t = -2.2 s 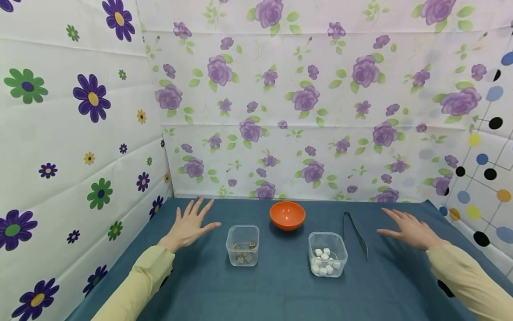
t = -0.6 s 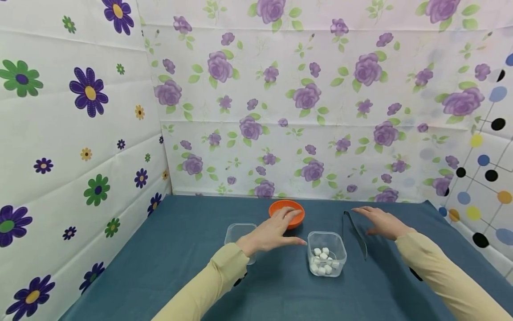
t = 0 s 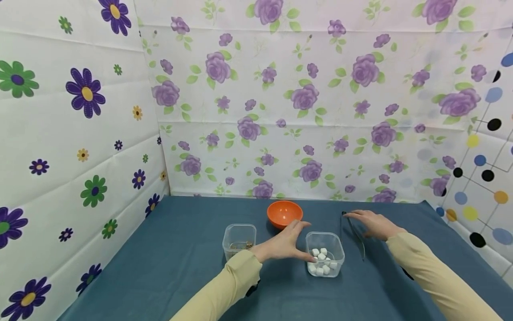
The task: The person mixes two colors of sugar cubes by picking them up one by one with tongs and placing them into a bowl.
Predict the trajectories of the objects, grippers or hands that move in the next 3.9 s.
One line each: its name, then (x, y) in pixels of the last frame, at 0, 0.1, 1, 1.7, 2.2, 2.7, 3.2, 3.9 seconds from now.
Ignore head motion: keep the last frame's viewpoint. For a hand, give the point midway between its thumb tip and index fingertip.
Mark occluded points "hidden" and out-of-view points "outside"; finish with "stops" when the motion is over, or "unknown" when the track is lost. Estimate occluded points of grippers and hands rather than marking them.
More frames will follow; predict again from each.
metal tongs: (352, 234) (352, 234) (352, 234) (353, 236) (354, 230) (358, 223) (359, 220) (359, 217)
right hand: (348, 224) (346, 224) (343, 224) (343, 232) (355, 231) (357, 227) (358, 222) (359, 220)

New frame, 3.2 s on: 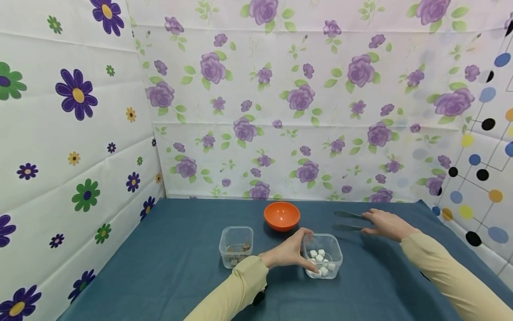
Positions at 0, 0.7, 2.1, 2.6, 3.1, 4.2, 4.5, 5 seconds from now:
metal tongs: (356, 221) (356, 218) (345, 231) (336, 237) (337, 241) (331, 243) (331, 243) (335, 239)
right hand: (355, 223) (356, 220) (349, 232) (344, 238) (344, 238) (338, 236) (338, 236) (342, 236)

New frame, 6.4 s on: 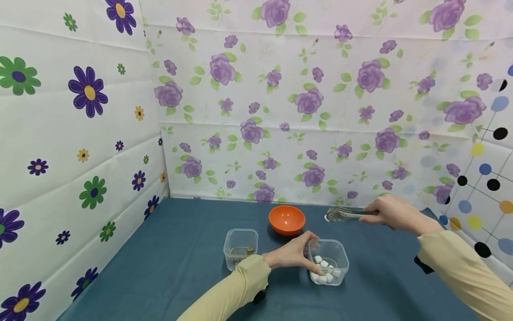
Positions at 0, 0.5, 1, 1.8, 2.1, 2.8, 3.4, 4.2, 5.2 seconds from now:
metal tongs: (350, 214) (331, 208) (318, 213) (320, 214) (324, 214) (341, 214) (353, 222) (345, 242) (337, 247)
white sugar cube: (327, 218) (309, 212) (298, 216) (288, 228) stops
right hand: (353, 218) (335, 214) (322, 218) (321, 218) (326, 217) (346, 221) (355, 223) (348, 244) (342, 248)

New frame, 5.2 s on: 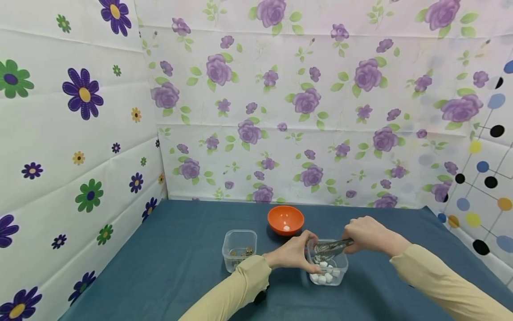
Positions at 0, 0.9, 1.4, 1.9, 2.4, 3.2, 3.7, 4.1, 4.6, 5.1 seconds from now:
metal tongs: (336, 247) (333, 249) (333, 248) (337, 244) (342, 244) (353, 229) (341, 218) (325, 213) (316, 213) (318, 213)
white sugar cube: hidden hidden hidden (321, 253) (323, 254) (331, 236) (321, 224) (306, 220) (299, 218) (279, 226)
right hand: (341, 247) (338, 247) (338, 247) (343, 245) (347, 246) (356, 230) (343, 221) (332, 218) (319, 215) (321, 215)

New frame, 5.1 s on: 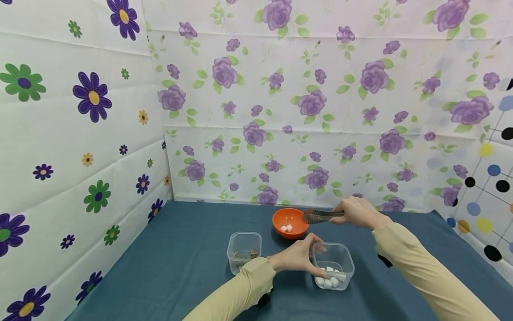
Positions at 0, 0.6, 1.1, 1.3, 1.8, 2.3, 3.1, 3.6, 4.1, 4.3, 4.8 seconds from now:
metal tongs: (324, 216) (345, 219) (357, 225) (357, 229) (349, 245) (345, 252) (343, 256) (344, 253) (345, 250) (347, 249) (354, 244)
white sugar cube: hidden hidden hidden hidden hidden hidden hidden (328, 264) (327, 261) (327, 260) (331, 254)
right hand: (326, 219) (352, 226) (359, 227) (361, 230) (360, 247) (353, 252) (351, 252) (351, 252) (354, 252) (356, 252) (358, 246)

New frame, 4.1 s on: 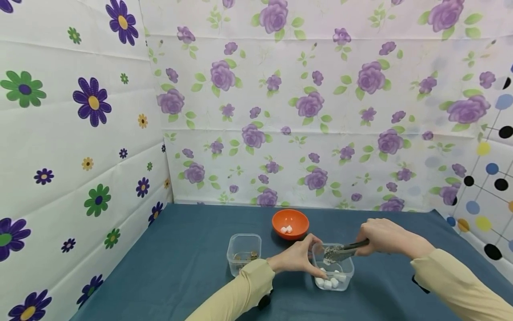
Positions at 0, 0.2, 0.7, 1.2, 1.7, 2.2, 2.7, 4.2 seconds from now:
metal tongs: (345, 251) (346, 250) (353, 245) (357, 234) (351, 227) (331, 217) (321, 217) (356, 231)
white sugar cube: (326, 261) (327, 260) (330, 254) (333, 242) (328, 234) (310, 222) (303, 224) (287, 226)
right hand: (353, 252) (356, 252) (357, 247) (360, 234) (353, 227) (340, 221) (326, 221) (359, 233)

